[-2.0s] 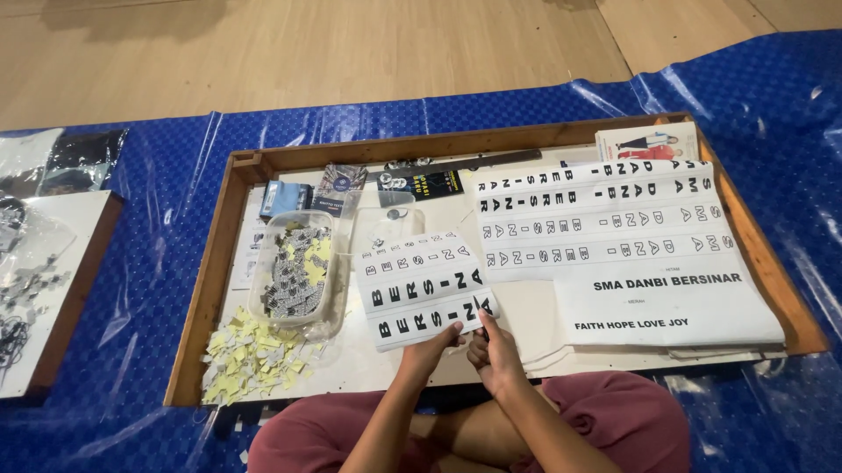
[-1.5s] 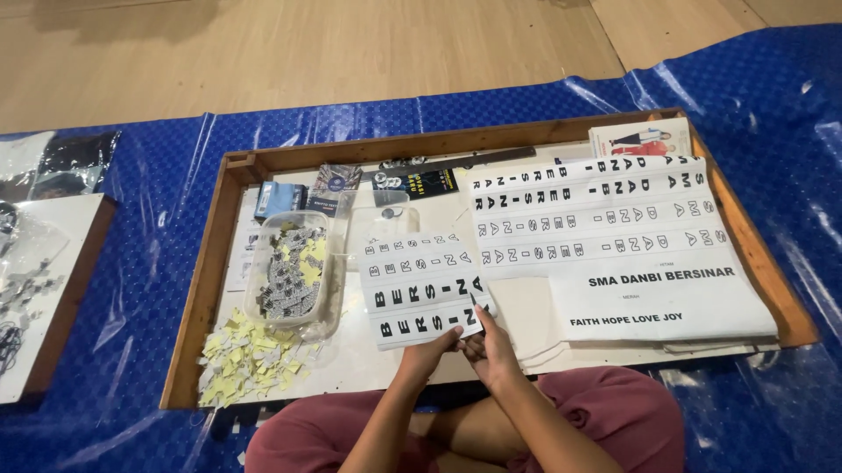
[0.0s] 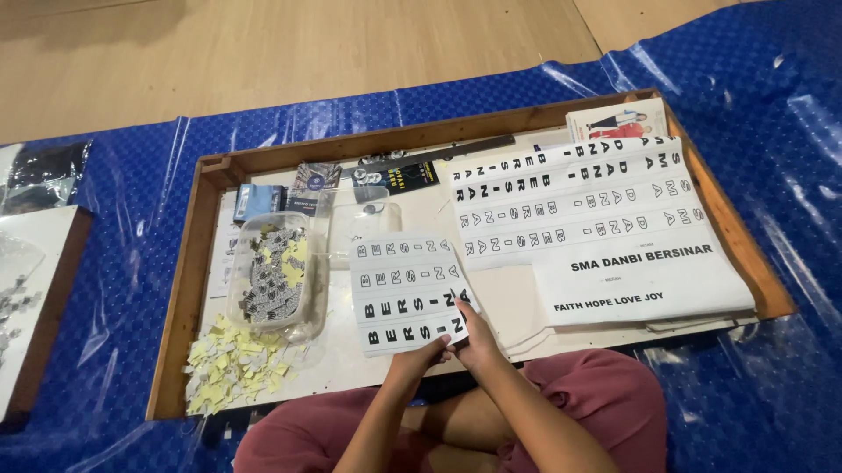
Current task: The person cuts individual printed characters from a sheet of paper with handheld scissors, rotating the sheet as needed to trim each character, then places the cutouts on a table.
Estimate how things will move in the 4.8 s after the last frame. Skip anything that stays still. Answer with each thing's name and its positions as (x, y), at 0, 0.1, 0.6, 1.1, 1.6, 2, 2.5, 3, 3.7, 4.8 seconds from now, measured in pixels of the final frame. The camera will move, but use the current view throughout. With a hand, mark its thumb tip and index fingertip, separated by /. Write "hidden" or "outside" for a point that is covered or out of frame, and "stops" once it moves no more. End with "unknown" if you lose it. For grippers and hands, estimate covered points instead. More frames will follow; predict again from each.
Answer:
small paper sheet printed with BERSIN letters: (409, 293) (409, 295) (408, 302) (411, 307) (413, 313) (414, 319) (416, 328) (421, 333) (427, 346) (415, 403)
left hand: (448, 338)/(445, 331) (448, 339)/(445, 332) (448, 347)/(442, 337) (452, 352)/(452, 350) (458, 358)/(458, 355) (458, 364)/(456, 363) (458, 374)/(458, 378) (462, 384)/(459, 383) (469, 396)/(464, 391) (460, 451)/(456, 451)
right hand: (455, 298)/(446, 304) (455, 297)/(444, 305) (453, 299)/(444, 315) (455, 300)/(445, 317) (456, 298)/(445, 310) (455, 296)/(445, 312) (454, 295)/(450, 299) (459, 290)/(456, 292) (463, 287)/(460, 289) (461, 286)/(458, 301)

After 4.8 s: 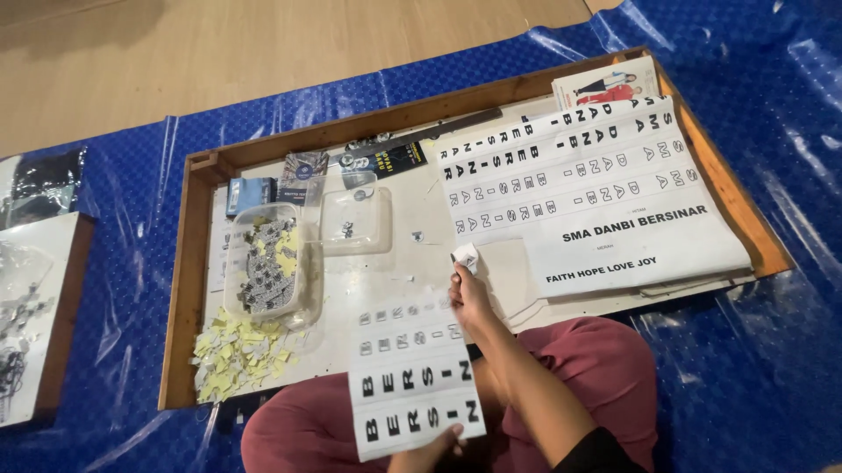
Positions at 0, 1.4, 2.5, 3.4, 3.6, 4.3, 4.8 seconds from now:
small paper sheet printed with BERSIN letters: (413, 380) (498, 243) stops
small black scissors: (455, 264) hidden (450, 266) (499, 264) (502, 268) (422, 309) (419, 302)
narrow paper strip printed with letter As: (467, 260) (431, 246) (382, 305) (444, 280) (434, 278) (409, 264) (422, 273)
left hand: (459, 423)/(456, 423) (462, 291)/(469, 284) (390, 314)/(378, 267) (400, 308)/(400, 305) (399, 303)/(399, 300) (393, 289)/(393, 288) (402, 294)/(396, 284)
right hand: (455, 264)/(453, 279) (434, 279)/(437, 298) (443, 271)/(438, 288) (481, 263)/(489, 275) (495, 263)/(488, 274) (423, 302)/(424, 323) (420, 297)/(421, 319)

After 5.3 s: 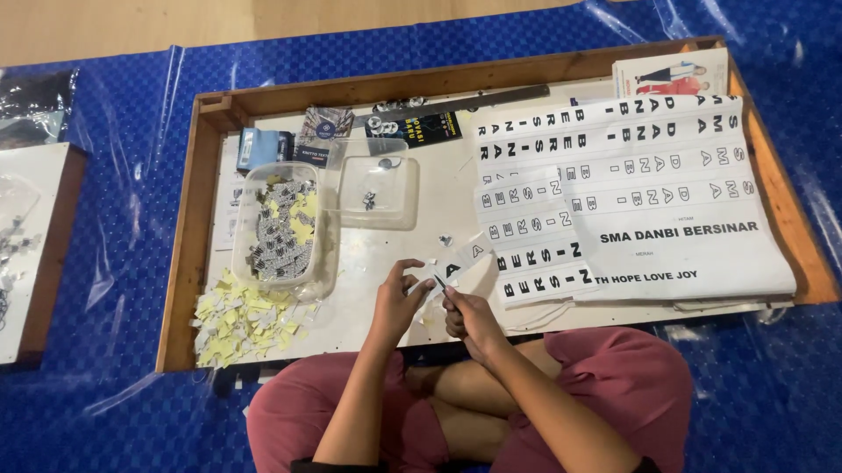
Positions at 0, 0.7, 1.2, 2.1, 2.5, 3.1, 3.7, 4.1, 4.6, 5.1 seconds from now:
small black scissors: (445, 290) (444, 290) (457, 276) (463, 271) (448, 290) (450, 287) (447, 289) stops
narrow paper strip printed with letter As: (459, 263) (470, 278) (504, 269) stops
left hand: (432, 284)/(423, 270) (435, 288)/(426, 270) (436, 283)/(431, 271) (442, 286)/(438, 288) (431, 283)/(426, 288) (440, 288)/(436, 293) (440, 294)/(435, 296) stops
right hand: (447, 287)/(448, 307) (448, 287)/(452, 307) (447, 285)/(449, 289) (462, 277)/(456, 293) (454, 283)/(454, 311) (456, 285)/(456, 312) (454, 286)/(459, 312) (452, 286)/(459, 310) (449, 287)/(459, 311) (446, 288)/(456, 312)

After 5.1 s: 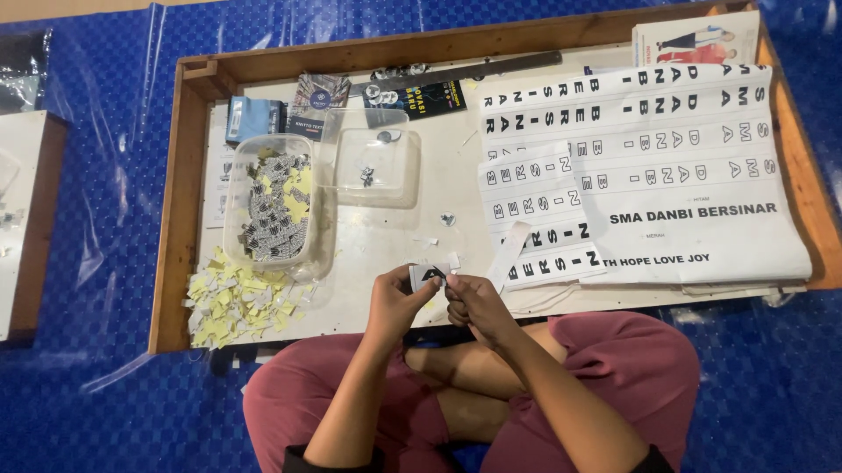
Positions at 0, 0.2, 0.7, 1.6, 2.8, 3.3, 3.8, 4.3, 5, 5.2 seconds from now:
small black scissors: (446, 280) (446, 280) (445, 279) (459, 267) (449, 277) stops
right hand: (448, 272)/(458, 297) (447, 272)/(458, 297) (445, 272)/(458, 297) (459, 259)/(459, 285) (456, 266)/(450, 295) stops

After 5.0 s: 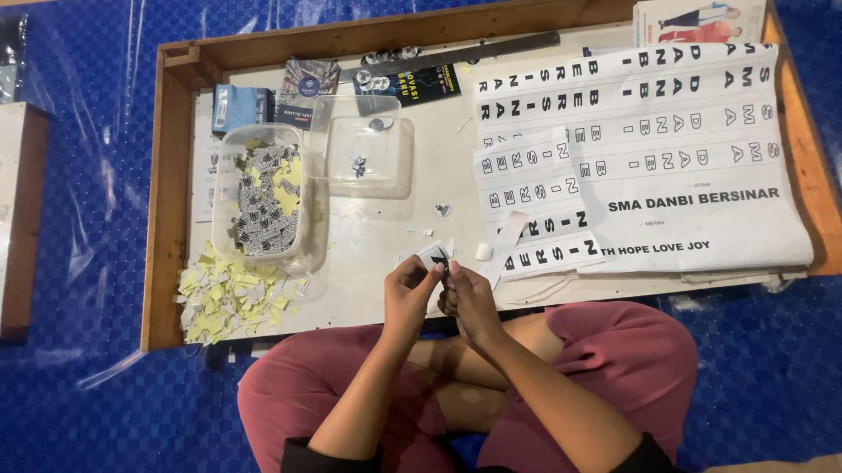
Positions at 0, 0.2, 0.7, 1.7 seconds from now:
small black scissors: (446, 268) (446, 269) (446, 268) (461, 246)
right hand: (453, 261)/(452, 288) (453, 261)/(452, 287) (454, 260)/(454, 288) (457, 249)/(455, 263)

